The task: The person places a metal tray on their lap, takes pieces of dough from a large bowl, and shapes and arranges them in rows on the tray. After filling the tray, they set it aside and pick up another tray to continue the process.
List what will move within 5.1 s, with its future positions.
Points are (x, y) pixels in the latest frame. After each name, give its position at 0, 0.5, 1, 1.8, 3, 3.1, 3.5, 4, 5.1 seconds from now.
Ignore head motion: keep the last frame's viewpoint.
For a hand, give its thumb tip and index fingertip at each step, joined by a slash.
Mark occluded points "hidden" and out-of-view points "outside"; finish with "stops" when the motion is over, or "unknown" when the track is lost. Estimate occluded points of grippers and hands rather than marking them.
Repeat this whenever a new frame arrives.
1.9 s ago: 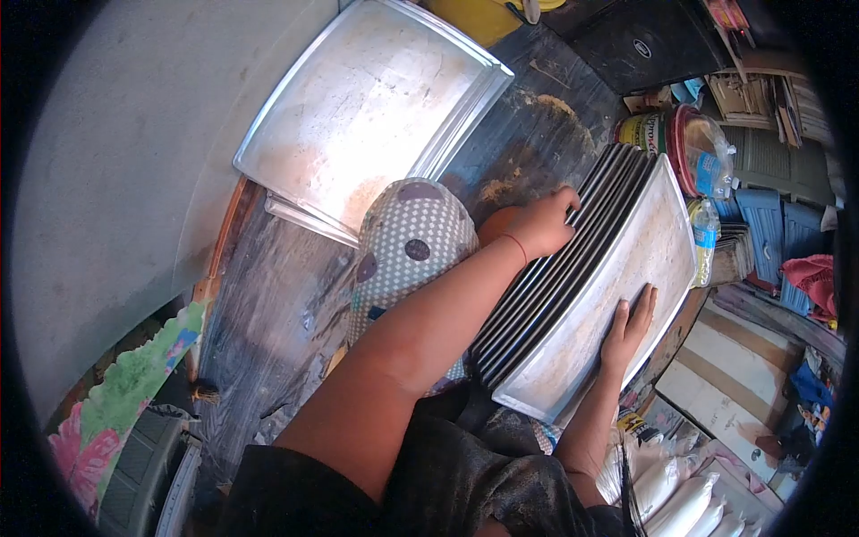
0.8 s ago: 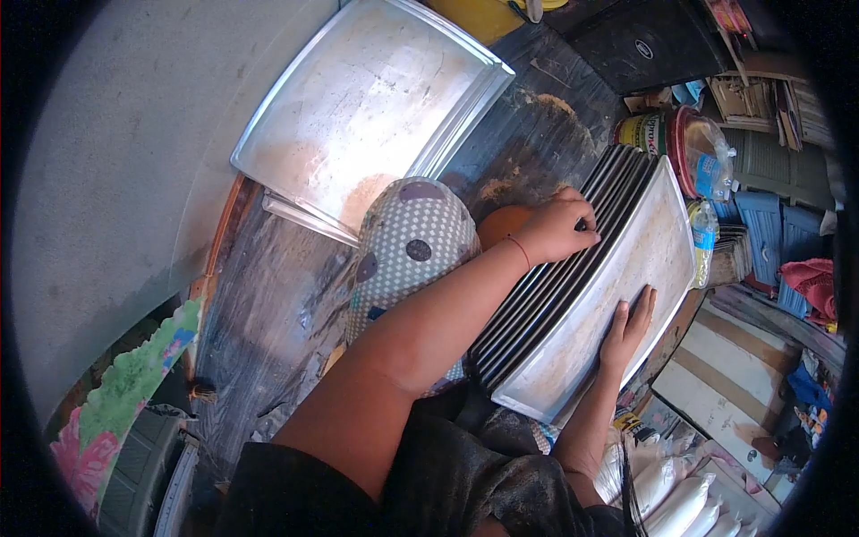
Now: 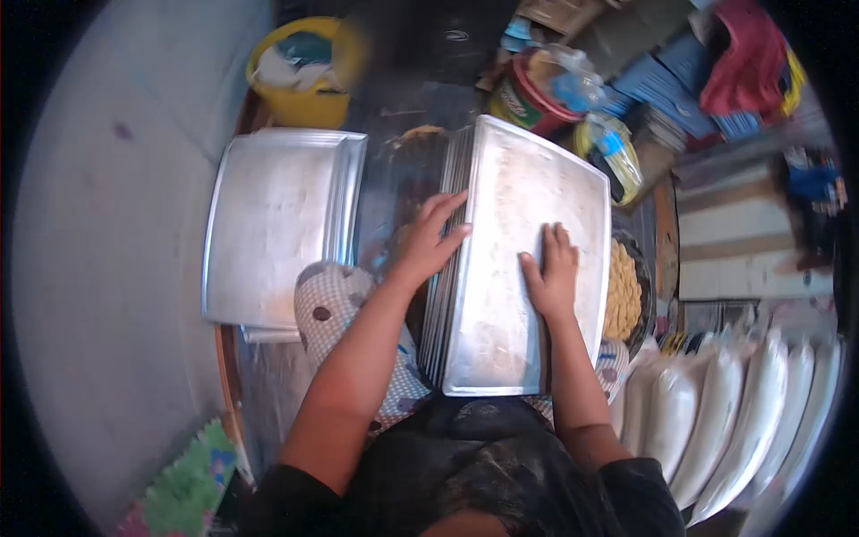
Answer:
clump of dough pieces: hidden hidden hidden (623, 293) (567, 259) (564, 259) (564, 251) (563, 250) (552, 263)
left hand: (467, 227)/(464, 193) (531, 226)/(532, 193) (617, 291)/(616, 270) (615, 291)/(615, 274) (532, 245)/(527, 236) (530, 229)/(532, 220) (570, 258)/(569, 230) (559, 260)/(562, 242) (506, 218)/(505, 203)
right hand: (523, 254)/(550, 225) (598, 261)/(600, 233) (622, 304)/(636, 304) (620, 297)/(631, 289) (597, 244)/(594, 224) (612, 228)/(612, 211) (580, 284)/(587, 273) (563, 302)/(578, 286) (576, 247)/(571, 231)

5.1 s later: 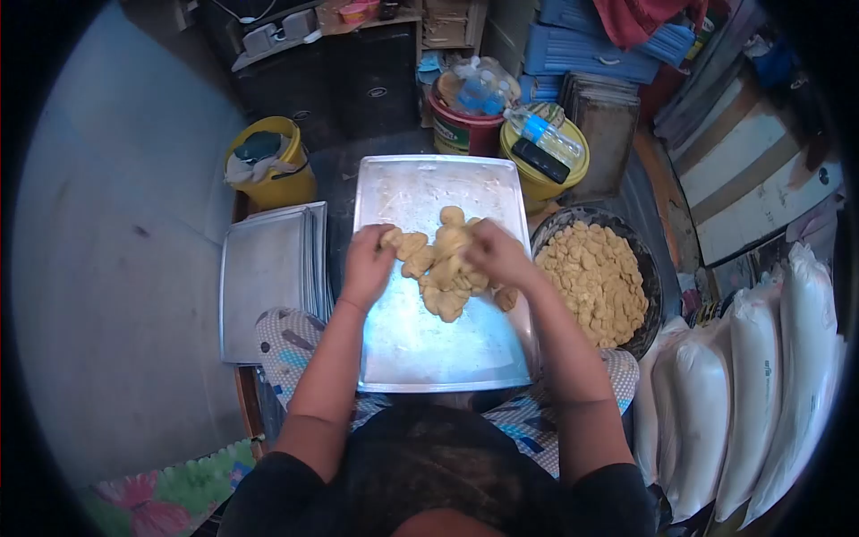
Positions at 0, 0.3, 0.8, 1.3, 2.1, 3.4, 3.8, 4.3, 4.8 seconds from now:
small dough piece: hidden (382, 209) (384, 176) (386, 172) hidden (385, 170) stops
small dough piece: hidden hidden (415, 182) (422, 175) (435, 168) (411, 171) stops
small dough piece: hidden hidden hidden hidden (453, 214) (491, 169) stops
left hand: (392, 240)/(391, 227) (384, 205)/(384, 196) (390, 187)/(397, 169) (391, 175)/(389, 165) (425, 170)/(423, 153) (381, 256)/(383, 240) (393, 193)/(391, 179) (421, 194)/(420, 173) (445, 188)/(443, 173)
right hand: (466, 246)/(463, 231) (417, 223)/(422, 203) (418, 185)/(417, 166) (441, 177)/(447, 158) (454, 222)/(445, 207) (483, 234)/(483, 227) (421, 198)/(414, 185) (448, 176)/(449, 169) (474, 192)/(476, 187)

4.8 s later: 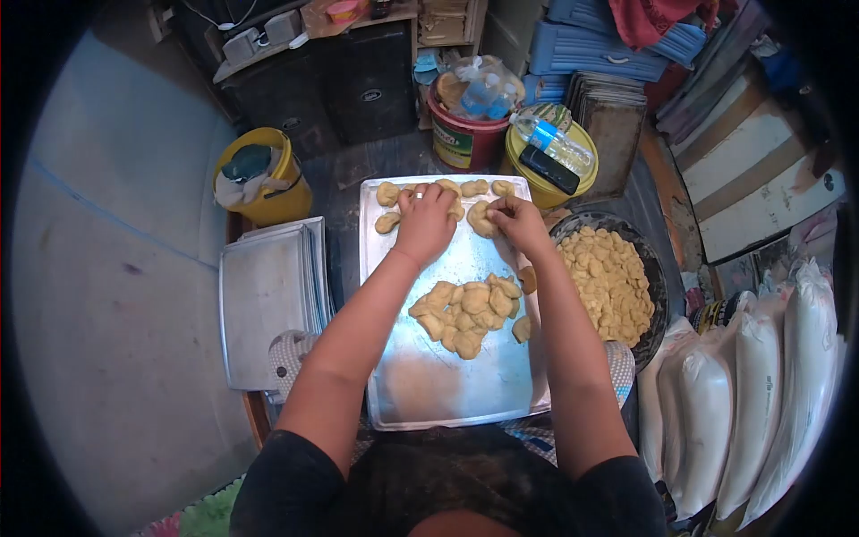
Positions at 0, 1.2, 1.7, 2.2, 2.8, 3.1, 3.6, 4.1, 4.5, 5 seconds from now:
clump of dough pieces: (466, 313) (466, 313) (466, 313) (466, 313) (466, 313) (466, 313) (466, 313) (476, 317) (462, 337) (462, 337)
left hand: (454, 214)/(452, 197) (414, 341)/(411, 325) (395, 281)/(389, 257) (392, 273)/(387, 262) (405, 251)/(408, 231) (440, 248)/(443, 228) (479, 243)/(482, 233) (475, 301)/(472, 289) (399, 273)/(392, 269) (395, 263)/(391, 249)
right hand: (485, 216)/(487, 209) (443, 226)/(447, 210) (448, 253)/(447, 241) (426, 281)/(428, 259) (459, 252)/(459, 229) (463, 242)/(465, 224) (506, 231)/(506, 215) (505, 279)/(507, 269) (455, 244)/(456, 234) (416, 298)/(418, 281)

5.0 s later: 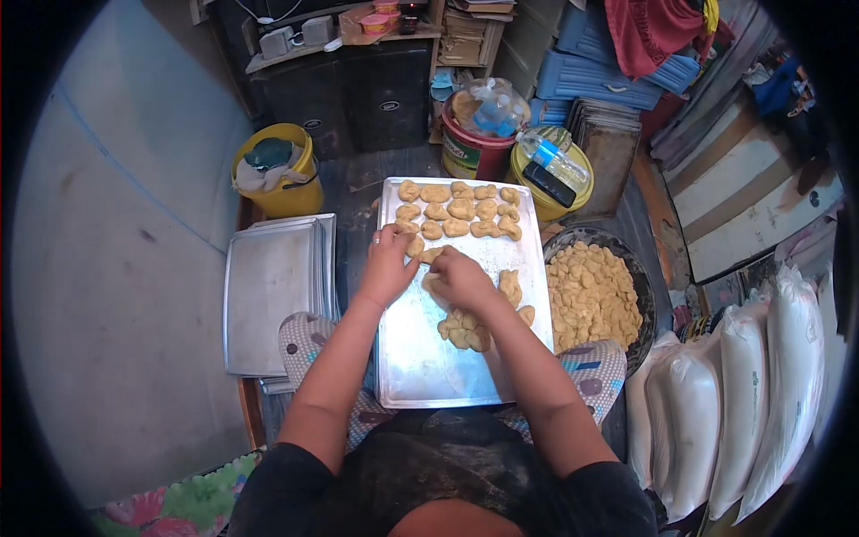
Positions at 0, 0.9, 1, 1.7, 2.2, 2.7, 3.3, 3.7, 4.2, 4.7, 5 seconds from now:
left hand: (414, 249)/(411, 236) (460, 255)/(466, 239) (461, 254)/(466, 243) (483, 254)/(495, 243) (469, 316)/(467, 308) (415, 275)/(415, 261) (413, 267)/(412, 252) (415, 263)/(407, 245) (440, 267)/(440, 260) (442, 272)/(449, 261) (475, 321)/(472, 303)
right hand: (430, 282)/(433, 267) (498, 249)/(495, 235) (503, 251)/(498, 236) (523, 252)/(524, 236) (481, 262)/(491, 248) (448, 282)/(445, 259) (449, 266)/(449, 258) (440, 269)/(439, 259) (507, 305)/(512, 288) (454, 318)/(457, 301) (489, 301)/(488, 294)

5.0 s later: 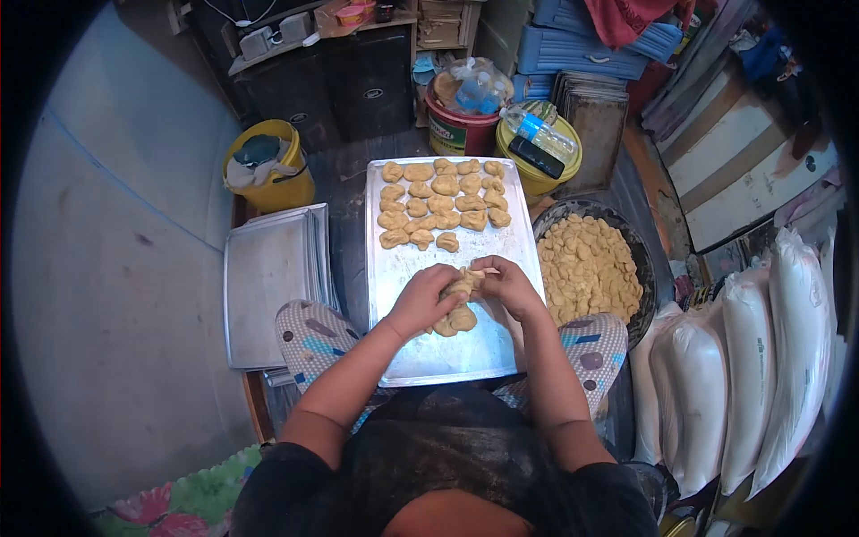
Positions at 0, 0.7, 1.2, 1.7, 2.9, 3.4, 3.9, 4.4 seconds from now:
left hand: (463, 293)/(459, 275) (475, 233)/(473, 229) (482, 291)/(487, 271) (442, 286)/(441, 274) (387, 264)/(386, 246) (388, 246)/(385, 227) (412, 275)/(410, 262) (383, 259)/(388, 251)
right hand: (475, 273)/(475, 266) (491, 269)/(496, 256) (512, 237)/(513, 232) (484, 282)/(482, 267) (428, 242)/(422, 234) (447, 297)/(446, 274) (443, 258)/(439, 247) (423, 265)/(420, 242)

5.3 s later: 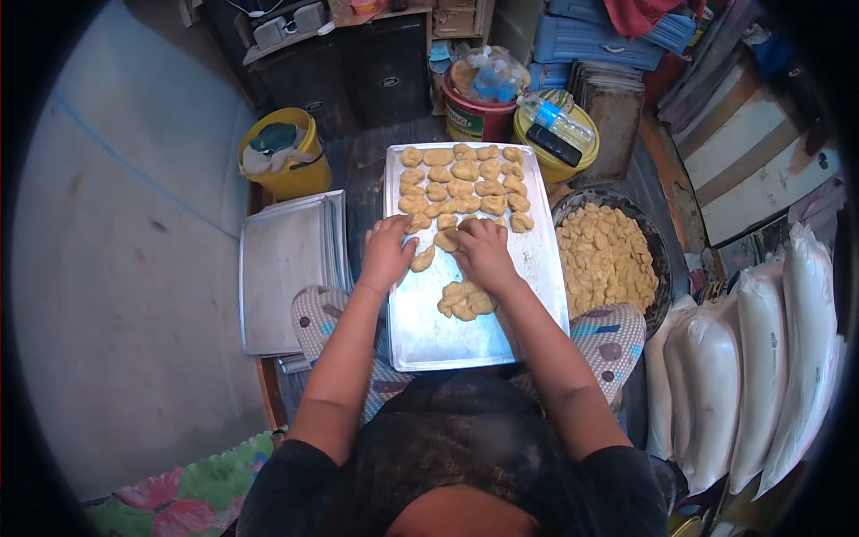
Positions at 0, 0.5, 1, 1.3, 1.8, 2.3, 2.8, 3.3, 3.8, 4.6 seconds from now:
clump of dough pieces: (466, 301) (466, 301) (466, 301) (466, 301) (476, 308) (483, 295) (480, 277) (477, 271) (475, 278) (486, 264)
left hand: (414, 237)/(408, 213) (412, 249)/(418, 234) (454, 242)/(453, 232) (470, 252)/(474, 241) (464, 301)/(462, 291) (485, 307)/(496, 277) (466, 282)/(469, 266) (462, 286)/(460, 273) (432, 296)/(431, 285) (464, 296)/(464, 275)
right hand: (456, 252)/(449, 231) (460, 247)/(453, 233) (480, 254)/(483, 238) (498, 276)/(498, 267) (499, 303)/(496, 285) (493, 294)/(485, 282) (514, 263)/(509, 246) (526, 250)/(523, 239) (544, 245)/(540, 240) (528, 243)/(529, 235)

